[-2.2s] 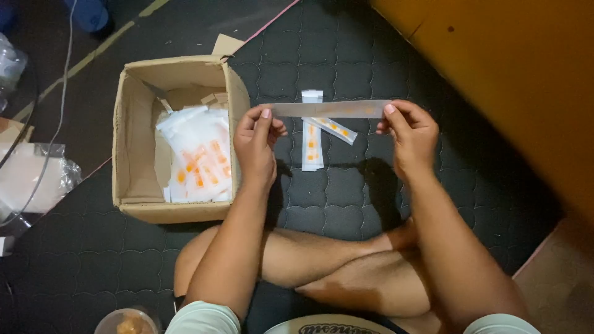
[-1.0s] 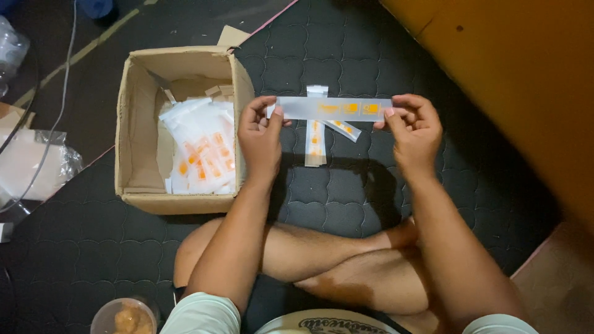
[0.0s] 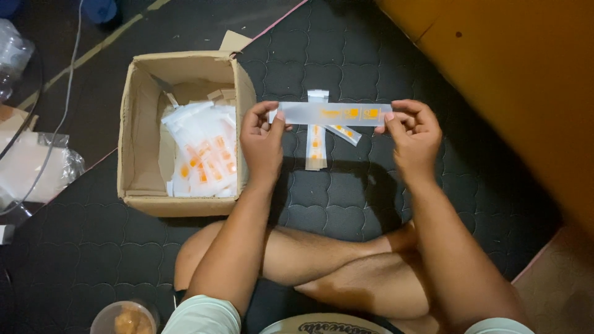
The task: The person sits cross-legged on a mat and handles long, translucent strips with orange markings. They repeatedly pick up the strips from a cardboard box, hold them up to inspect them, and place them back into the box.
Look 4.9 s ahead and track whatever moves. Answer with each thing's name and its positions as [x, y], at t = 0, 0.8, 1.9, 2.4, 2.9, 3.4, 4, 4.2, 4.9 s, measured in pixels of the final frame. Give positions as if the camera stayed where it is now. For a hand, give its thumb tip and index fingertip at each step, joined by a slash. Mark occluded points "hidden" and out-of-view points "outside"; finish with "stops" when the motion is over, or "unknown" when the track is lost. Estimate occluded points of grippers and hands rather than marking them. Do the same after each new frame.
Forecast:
long translucent strip with orange print: [330, 113] [329, 114] [329, 115] [330, 115] [330, 115] [329, 115] [322, 127] [320, 135] [327, 139]
left hand: [281, 113]/[276, 104] [280, 114]/[275, 105] [280, 115]/[275, 104] [281, 114]/[276, 104] [282, 114]/[276, 106] [280, 114]/[275, 105] [290, 116]/[283, 97] [310, 128]/[304, 101] [319, 129]/[320, 125]
right hand: [390, 116]/[395, 103] [388, 117]/[394, 104] [388, 117]/[393, 105] [388, 118]/[395, 106] [390, 118]/[396, 105] [389, 117]/[395, 105] [379, 124]/[377, 107] [341, 146]/[346, 114] [332, 141]/[333, 134]

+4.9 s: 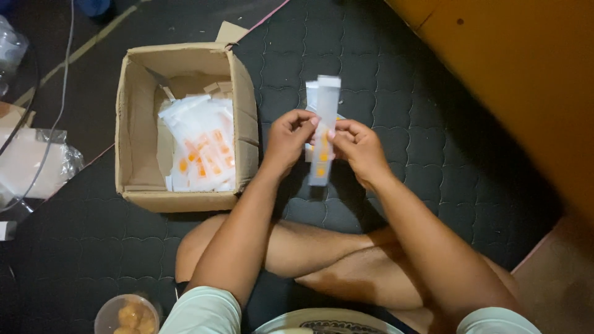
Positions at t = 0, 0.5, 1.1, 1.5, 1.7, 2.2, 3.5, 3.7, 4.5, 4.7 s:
long translucent strip with orange print: [324, 131] [316, 124] [317, 122] [315, 121] [316, 119] [316, 118] [315, 121] [316, 121] [314, 107] [311, 121]
left hand: [315, 121]/[316, 117] [307, 112]/[309, 108] [308, 108]/[308, 104] [306, 107]/[307, 103] [306, 107]/[307, 102] [307, 106]/[308, 101] [305, 108]/[307, 104] [305, 108]/[307, 104] [299, 113]/[298, 107] [307, 138]/[305, 132]
right hand: [328, 133]/[330, 126] [314, 172]/[312, 153] [315, 181]/[309, 149] [316, 182]/[310, 148] [316, 181]/[310, 148] [313, 180]/[308, 149] [312, 179]/[307, 153] [313, 180]/[307, 152] [320, 148]/[322, 130] [322, 136]/[321, 133]

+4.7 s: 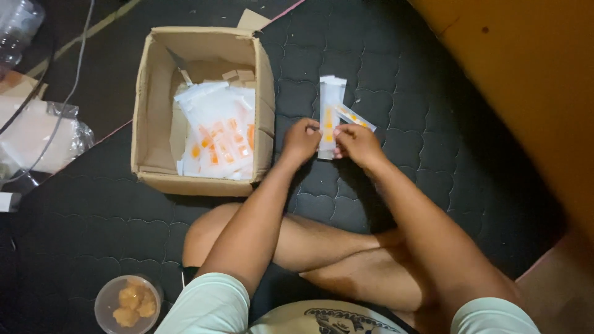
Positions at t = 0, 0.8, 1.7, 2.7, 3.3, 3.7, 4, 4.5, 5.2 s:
long translucent strip with orange print: hidden hidden hidden [288, 93] [376, 118] [362, 107] stops
short narrow strip with orange print: [352, 116] [336, 102] [359, 117] stops
left hand: [319, 133]/[318, 128] [321, 135]/[319, 133] [204, 77]/[203, 66] [265, 95]/[264, 82] [331, 107]/[329, 103] [317, 100]/[317, 98] [310, 97]/[314, 96] stops
right hand: [336, 133]/[334, 130] [351, 117]/[346, 102] [228, 97]/[236, 98] [276, 137]/[263, 119] [395, 125]/[390, 126] [418, 114]/[405, 112] [422, 108]/[408, 110] [422, 111]/[404, 99] [424, 111]/[405, 98]

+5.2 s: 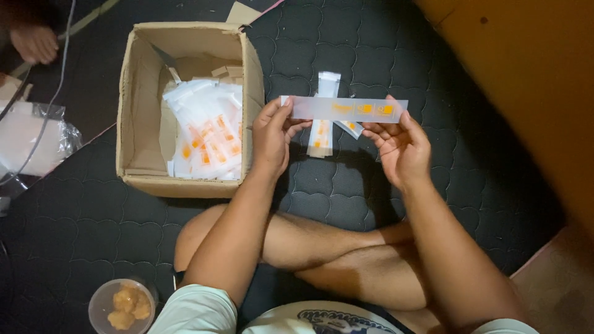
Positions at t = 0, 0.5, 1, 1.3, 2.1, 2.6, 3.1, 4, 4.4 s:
long translucent strip with orange print: [344, 109] [344, 110] [345, 109] [345, 110] [328, 128] [340, 131] [333, 129] stops
left hand: [287, 102]/[295, 98] [287, 102]/[295, 99] [288, 102]/[296, 98] [289, 102]/[296, 99] [322, 118]/[324, 108] [334, 124]/[335, 119] [326, 114]/[328, 113] [323, 111]/[324, 109] [323, 110]/[325, 108]
right hand: [411, 114]/[392, 99] [411, 114]/[393, 99] [411, 114]/[393, 98] [410, 115]/[394, 99] [343, 146]/[348, 116] [346, 134]/[347, 129] [331, 163]/[331, 148] [323, 183]/[320, 163] [324, 182]/[321, 163]

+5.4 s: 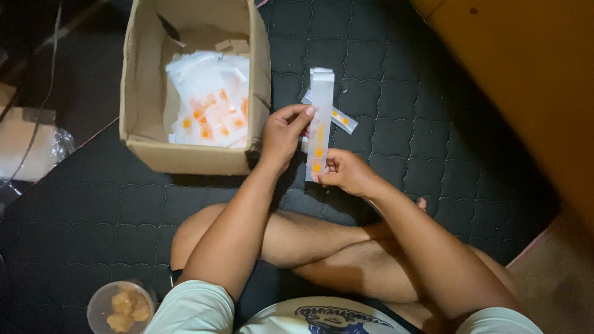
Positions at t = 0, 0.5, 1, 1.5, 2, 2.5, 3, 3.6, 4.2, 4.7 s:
long translucent strip with orange print: [319, 127] [319, 128] [319, 128] [319, 127] [319, 128] [319, 127] [368, 118] [368, 117] [358, 114] [359, 114]
left hand: [311, 110]/[313, 108] [310, 112]/[312, 109] [310, 111]/[312, 109] [311, 111]/[313, 108] [311, 111]/[313, 108] [310, 109]/[313, 106] [336, 132]/[333, 119] [332, 126]/[330, 117] [299, 107]/[302, 103] [298, 108]/[301, 104]
right hand: [317, 181]/[314, 162] [316, 182]/[314, 164] [315, 182]/[314, 163] [316, 182]/[315, 163] [317, 182]/[314, 163] [314, 181]/[312, 160] [347, 127]/[356, 118] [346, 128]/[353, 112] [411, 107]/[406, 95] [418, 107]/[406, 97]

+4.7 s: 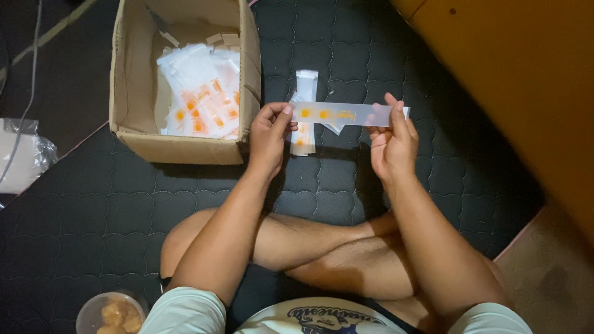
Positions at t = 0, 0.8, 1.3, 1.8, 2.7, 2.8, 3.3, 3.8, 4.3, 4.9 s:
right hand: [405, 106]/[393, 98] [403, 105]/[391, 98] [403, 105]/[392, 97] [402, 104]/[391, 97] [392, 103]/[391, 104] [390, 108]/[393, 106] [395, 109]/[399, 100] [399, 101]/[410, 83] [400, 100]/[403, 95] [401, 100]/[403, 97]

